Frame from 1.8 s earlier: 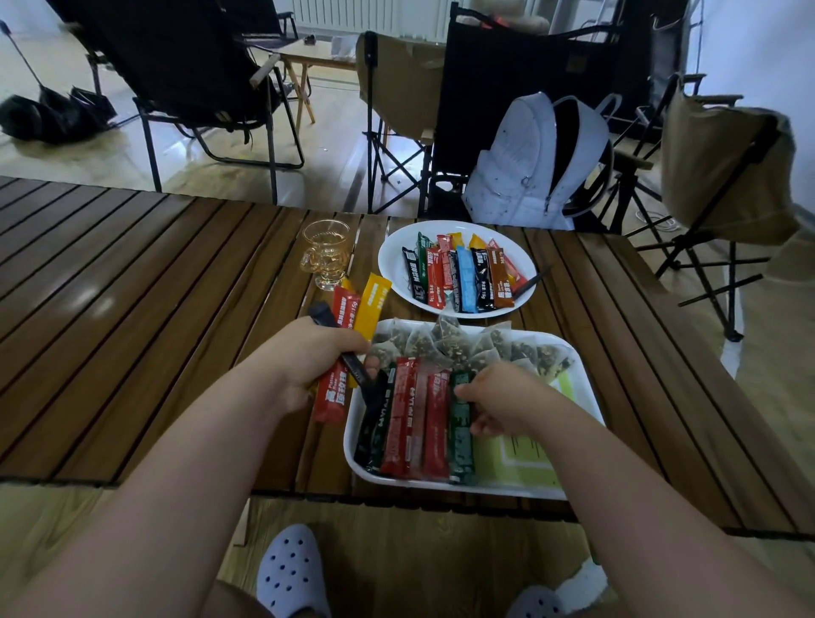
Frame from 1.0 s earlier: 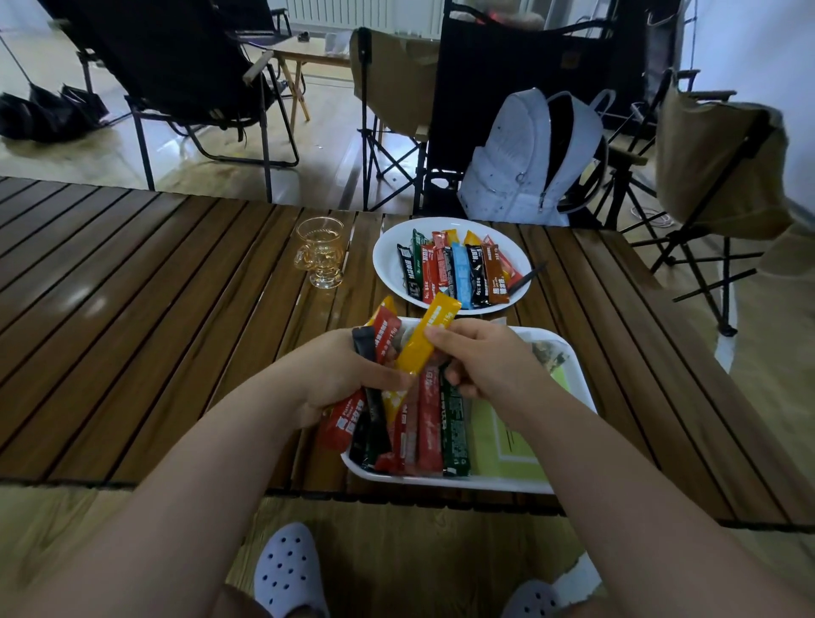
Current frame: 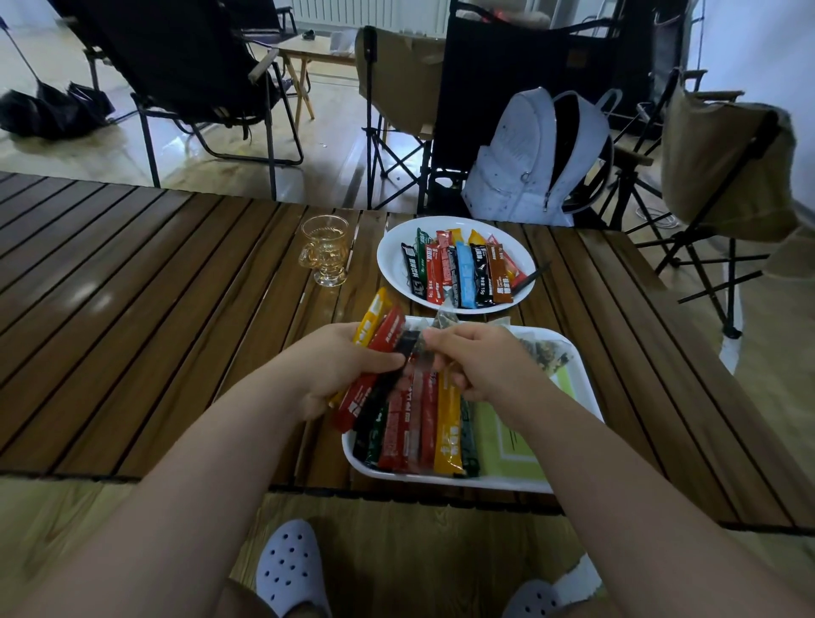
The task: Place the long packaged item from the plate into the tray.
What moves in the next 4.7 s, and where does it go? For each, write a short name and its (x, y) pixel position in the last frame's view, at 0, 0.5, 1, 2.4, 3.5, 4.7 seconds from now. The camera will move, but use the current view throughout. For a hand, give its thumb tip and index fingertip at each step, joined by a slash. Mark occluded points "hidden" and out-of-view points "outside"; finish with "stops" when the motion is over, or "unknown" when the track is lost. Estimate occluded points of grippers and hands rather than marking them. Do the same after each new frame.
slim black stick packet: (388, 376) (431, 394) (425, 408) hidden hidden hidden
red stick packet: (369, 370) (364, 362) (400, 366) (433, 430) stops
yellow stick packet: (365, 331) (348, 339) (366, 346) (401, 437) stops
brown stick packet: (499, 273) (499, 273) (499, 273) (499, 273) (511, 254) (428, 219)
left hand: (405, 364)/(403, 349) (376, 341)/(390, 354) (406, 346)/(407, 352) (385, 334)/(395, 339) (518, 284)/(484, 233) (458, 248)/(441, 229)
right hand: (424, 331)/(430, 357) (447, 344)/(451, 367) (424, 325)/(432, 348) (464, 327)/(480, 363) (562, 324)/(578, 345) (532, 322)/(523, 331)

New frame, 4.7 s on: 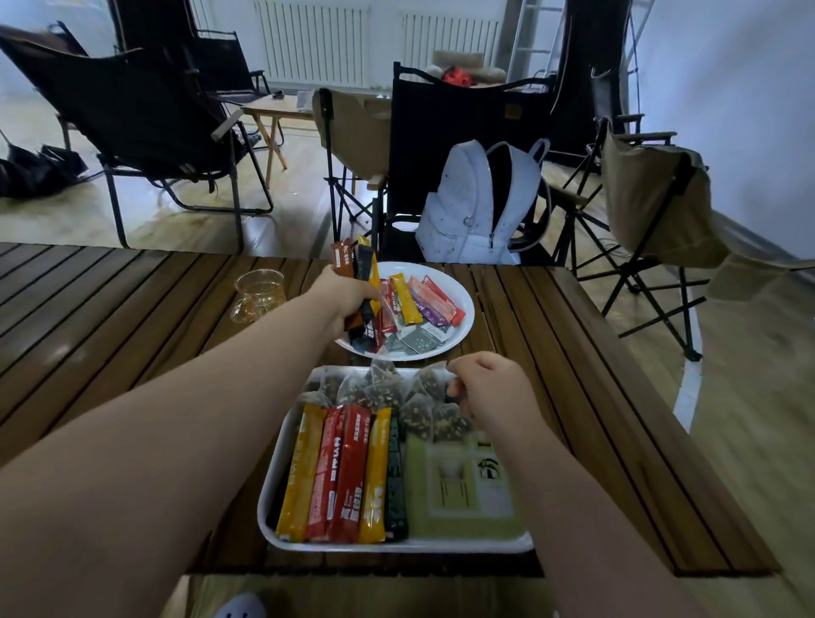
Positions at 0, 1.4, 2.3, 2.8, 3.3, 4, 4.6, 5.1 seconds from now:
yellow stick packet: (373, 280) (411, 489) (369, 527) (382, 516) (369, 540) stops
yellow stick packet: hidden (355, 400) (393, 417) (395, 413) (389, 421) (428, 403) (392, 491) (376, 524)
black stick packet with white lettering: hidden (290, 482) (299, 504) (293, 508) (284, 494) (301, 458) (320, 424) (348, 428)
light blue stick packet: hidden hidden hidden hidden hidden hidden (279, 481) (305, 471)
dark gray stick packet: (363, 274) (310, 386) (388, 440) (383, 437) (363, 419) (346, 377) (312, 380) (341, 386)
brown stick packet: (344, 274) (282, 395) (375, 418) (369, 416) (348, 399) (321, 371) (289, 384) (317, 386)
left hand: (383, 298)/(366, 280) (337, 421)/(338, 393) (372, 470)/(376, 451) (359, 474)/(364, 454) (352, 454)/(355, 440) (355, 420)/(366, 407) (338, 404)/(349, 394) (372, 403)/(371, 385)
right hand: (455, 368)/(446, 378) (474, 377)/(466, 388) (413, 439)/(432, 457) (411, 481)/(440, 492) (423, 408)/(425, 439) (445, 370)/(443, 403) (407, 421)/(432, 456) (368, 424)/(379, 445)

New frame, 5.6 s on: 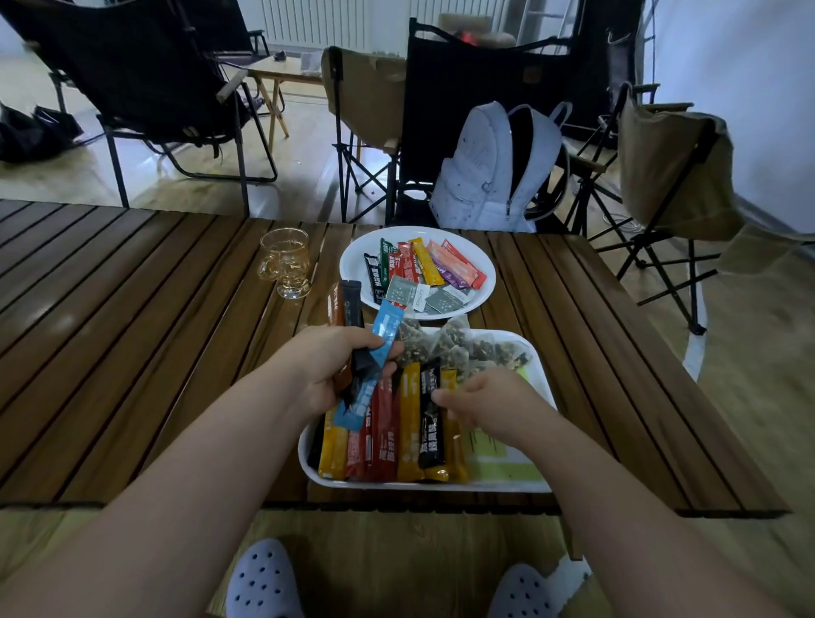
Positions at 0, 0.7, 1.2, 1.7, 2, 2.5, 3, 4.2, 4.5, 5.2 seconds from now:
black stick packet with white lettering: (430, 414) (429, 435) (429, 435) (429, 435) (429, 435) hidden hidden hidden hidden hidden
light blue stick packet: (369, 363) (416, 384) (402, 420) (402, 420) (402, 420) (402, 420) (402, 420) (402, 420) hidden hidden
dark gray stick packet: (354, 329) (353, 326) (408, 401) (410, 394) (418, 398) (415, 408) (411, 419) stops
wide black stick packet: hidden hidden (355, 347) (353, 353) (364, 364) (407, 364) (453, 403) (431, 420) (432, 430) (432, 430)
brown stick packet: (337, 331) (332, 330) (342, 341) (339, 347) (345, 354) (375, 348) (376, 372) (382, 414) (389, 427) (389, 427)
green stick packet: (385, 260) (385, 260) (385, 260) (385, 260) (385, 260) (385, 260) (385, 260) (385, 260) (385, 260) (394, 241)
red stick packet: (395, 264) (395, 264) (395, 264) (395, 264) (395, 264) (395, 264) (395, 264) (395, 264) (395, 264) (381, 280)
left hand: (385, 346)/(393, 344) (382, 305)/(381, 335) (379, 353)/(371, 356) (375, 349)/(374, 358) (384, 357)/(382, 353) (414, 348)/(415, 346) (396, 367)/(399, 374) (412, 406)/(384, 411) (385, 324)/(379, 346) (429, 270)/(372, 244)
right hand: (431, 391)/(452, 422) (420, 392)/(433, 415) (424, 372)/(434, 407) (407, 401)/(431, 418) (415, 392)/(451, 419) (407, 368)/(417, 387) (452, 403)/(474, 431) (432, 410)/(455, 422) (471, 356)/(485, 382) (456, 318)/(451, 326)

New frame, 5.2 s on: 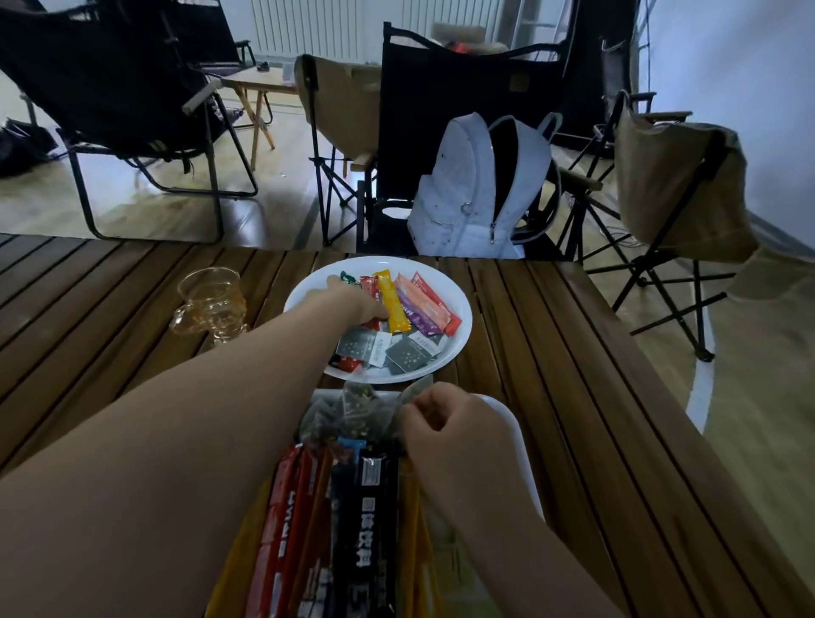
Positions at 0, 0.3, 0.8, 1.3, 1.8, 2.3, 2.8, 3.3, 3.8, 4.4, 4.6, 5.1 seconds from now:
green stick packet: (348, 280) (347, 278) (362, 269) (368, 515) (467, 536) (408, 514) (359, 518) (355, 529) (347, 553) stops
black stick packet with white lettering: hidden hidden hidden outside (310, 461) (229, 500) (223, 490) (242, 500) (338, 490) (359, 514) (346, 510) (284, 515)
light red stick packet: (369, 291) (354, 291) (345, 287) (308, 565) (282, 469) (218, 447) (207, 448) (226, 454) (236, 460) (253, 520) (237, 516) (241, 545)
red stick packet: (327, 332) (326, 333) (315, 344) outside (239, 555) (168, 534) (164, 526) (179, 536) (179, 549) (190, 559) (173, 572) (164, 568)
left hand: (392, 312)/(327, 280) (360, 316)/(324, 295) (369, 307)/(356, 294) (355, 582)/(377, 537) (319, 482)/(333, 443) (257, 463)/(277, 430) (244, 463)/(266, 432) (261, 473)/(277, 451) (270, 483)/(281, 457) (284, 502)/(273, 506) (265, 497)/(256, 511) (244, 527)/(232, 550)
right hand: (405, 399)/(398, 411) (422, 394)/(418, 416) (442, 417)/(431, 438) (388, 448)/(383, 474) (455, 486)/(462, 514) (408, 471)/(407, 493) (360, 478)/(364, 488) (352, 451)/(372, 488) (371, 414)/(359, 443) (375, 437)/(369, 462) (366, 435)/(361, 456) (305, 433)/(320, 464)

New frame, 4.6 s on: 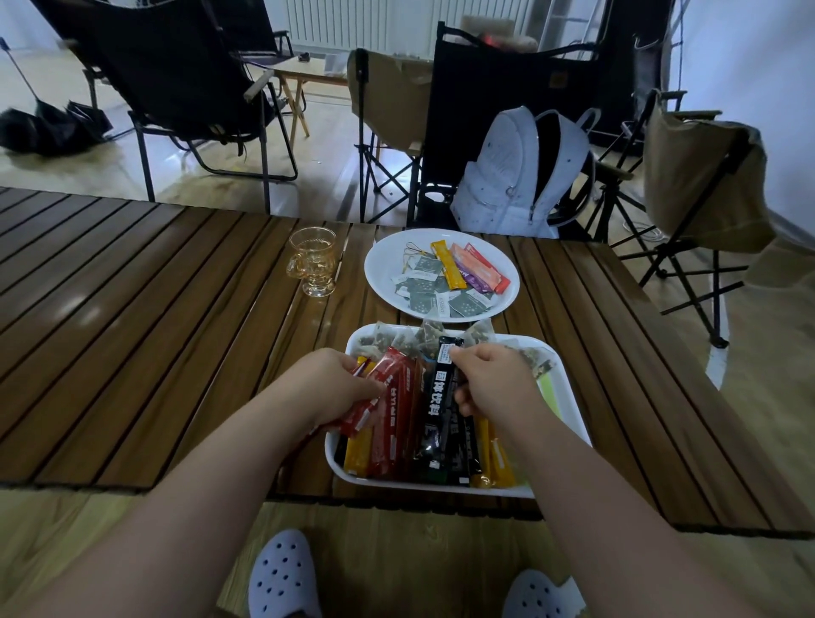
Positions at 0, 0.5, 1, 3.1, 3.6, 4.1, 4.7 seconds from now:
black stick packet with white lettering: (439, 398) (395, 398) (381, 427) stops
light red stick packet: (369, 390) (371, 412) (365, 412) (359, 440) stops
red stick packet: (326, 424) (317, 426) (350, 369) (395, 434) stops
coral red stick packet: (488, 268) (488, 268) (488, 268) (488, 268) (488, 268) (476, 271) (468, 266)
pale pink stick packet: (475, 265) (475, 265) (475, 265) (475, 265) hidden hidden (453, 238)
short yellow stick packet: (448, 265) (448, 265) (448, 265) (448, 265) (444, 238) hidden hidden
left hand: (385, 381)/(376, 393) (370, 402)/(358, 419) (374, 377)/(356, 398) (469, 242)/(464, 249) (511, 259)/(456, 246) (475, 269)/(474, 272) (464, 248)/(462, 265)
right hand: (454, 346)/(448, 363) (410, 342)/(417, 368) (421, 358)/(416, 369) (523, 328)/(513, 340) (539, 318)/(532, 323) (541, 320)/(532, 326) (541, 334)/(530, 343)

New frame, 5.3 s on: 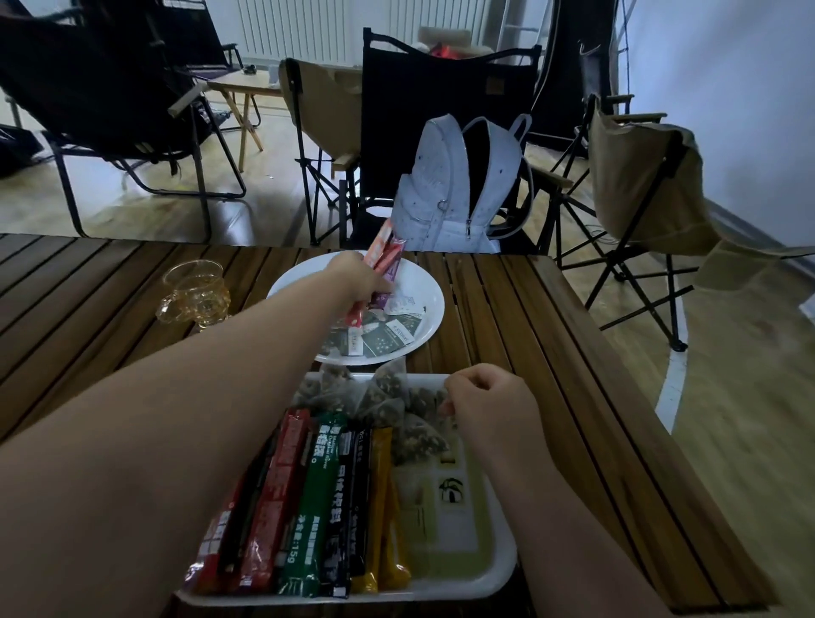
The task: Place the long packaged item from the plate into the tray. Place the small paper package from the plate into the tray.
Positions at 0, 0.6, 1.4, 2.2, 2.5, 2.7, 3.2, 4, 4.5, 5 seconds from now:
purple stick packet: (386, 280) (292, 504) outside outside stops
coral red stick packet: (379, 271) (304, 440) (208, 456) (259, 455) (279, 456) (288, 454) (356, 502) (366, 510) stops
pale pink stick packet: (374, 251) (314, 380) (212, 418) (233, 431) (251, 427) (263, 419) (263, 424) (348, 479) (349, 481) (347, 485)
short yellow stick packet: hidden hidden hidden (218, 417) (233, 427) (246, 423) (239, 434) (247, 450) (297, 476) (289, 488)
left hand: (394, 289)/(375, 280) (347, 478)/(347, 433) (252, 428)/(273, 427) (272, 440)/(277, 426) (290, 440)/(293, 426) (299, 436)/(301, 419) (271, 426)/(278, 421) (265, 437)/(283, 447) (301, 461)/(284, 456) (306, 464)/(272, 470)
right hand: (454, 379)/(443, 388) (388, 362)/(372, 398) (376, 481)/(406, 494) (392, 447)/(399, 472) (310, 444)/(327, 478) (298, 463)/(309, 497) (358, 495)/(380, 528) (345, 441)/(367, 476) (352, 454)/(371, 465) (356, 452)/(376, 480)

